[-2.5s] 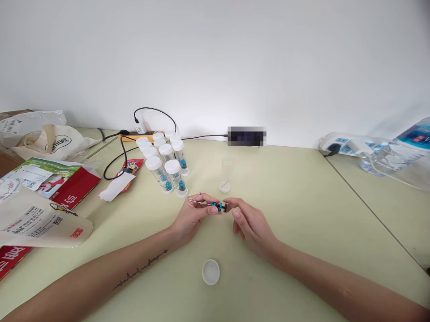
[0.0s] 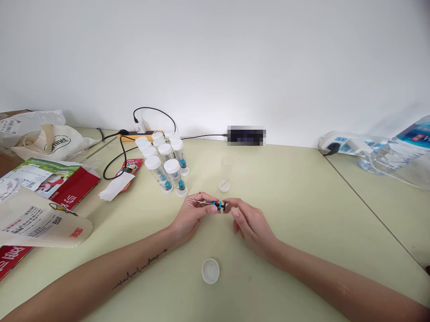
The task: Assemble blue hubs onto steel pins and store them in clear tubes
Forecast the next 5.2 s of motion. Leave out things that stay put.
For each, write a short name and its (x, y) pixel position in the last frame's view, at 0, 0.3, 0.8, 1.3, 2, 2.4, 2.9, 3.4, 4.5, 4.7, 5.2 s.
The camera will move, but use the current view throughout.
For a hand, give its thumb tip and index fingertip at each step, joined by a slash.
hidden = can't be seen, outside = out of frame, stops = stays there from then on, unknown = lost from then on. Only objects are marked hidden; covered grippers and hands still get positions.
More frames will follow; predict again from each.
blue hub assembly with steel pin and black screw: (218, 205) (218, 205) (218, 206) (218, 206) (217, 205) (222, 217) (220, 211) (218, 206) (219, 210) stops
left hand: (218, 208)/(217, 202) (218, 208)/(217, 202) (218, 209)/(217, 202) (218, 208)/(217, 202) (217, 208)/(217, 201) (225, 224)/(224, 215) (223, 216)/(221, 209) (219, 210)/(217, 203) (222, 215)/(220, 208) stops
right hand: (234, 208)/(223, 205) (235, 209)/(223, 205) (234, 209)/(222, 205) (234, 209)/(222, 204) (234, 209)/(223, 200) (231, 209)/(235, 229) (226, 213)/(229, 217) (233, 208)/(224, 213) (226, 213)/(228, 219) stops

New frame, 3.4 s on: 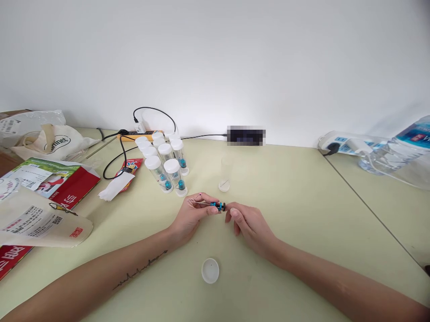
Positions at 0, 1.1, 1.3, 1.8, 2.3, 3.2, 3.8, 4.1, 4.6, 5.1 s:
blue hub assembly with steel pin and black screw: (218, 206) (219, 209) (219, 210) (220, 210) (217, 206) (217, 205) (219, 214) (220, 212) (222, 213) (221, 207)
left hand: (219, 210)/(217, 203) (222, 214)/(220, 208) (222, 214)/(220, 207) (221, 215)/(219, 208) (219, 210)/(217, 203) (218, 209)/(217, 203) (222, 221)/(221, 212) (223, 218)/(223, 206) (225, 221)/(224, 216) (219, 207)/(230, 207)
right hand: (233, 208)/(224, 213) (226, 213)/(228, 219) (226, 215)/(227, 215) (225, 215)/(227, 217) (233, 209)/(223, 208) (235, 208)/(222, 210) (226, 217)/(231, 230) (225, 218)/(229, 229) (221, 226)/(231, 236) (245, 196)/(240, 196)

